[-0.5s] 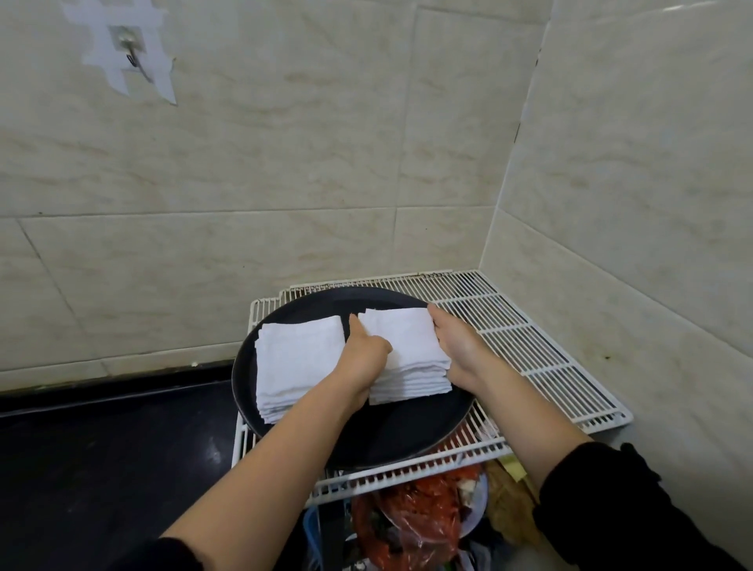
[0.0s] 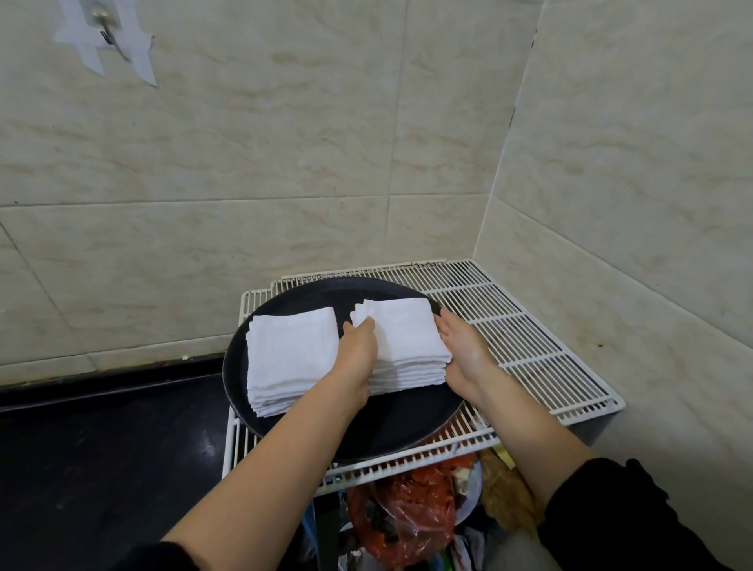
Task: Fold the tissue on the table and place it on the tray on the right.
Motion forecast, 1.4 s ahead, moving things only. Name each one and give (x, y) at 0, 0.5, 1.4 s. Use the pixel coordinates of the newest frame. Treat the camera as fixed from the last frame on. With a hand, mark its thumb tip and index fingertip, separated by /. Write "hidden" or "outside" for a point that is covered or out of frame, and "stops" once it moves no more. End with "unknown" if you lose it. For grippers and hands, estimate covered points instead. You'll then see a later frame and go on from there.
left hand: (366, 319)/(347, 317) (380, 319)/(350, 293) (414, 371)/(380, 298)
right hand: (439, 311)/(420, 311) (438, 292)/(428, 279) (411, 289)/(396, 289)

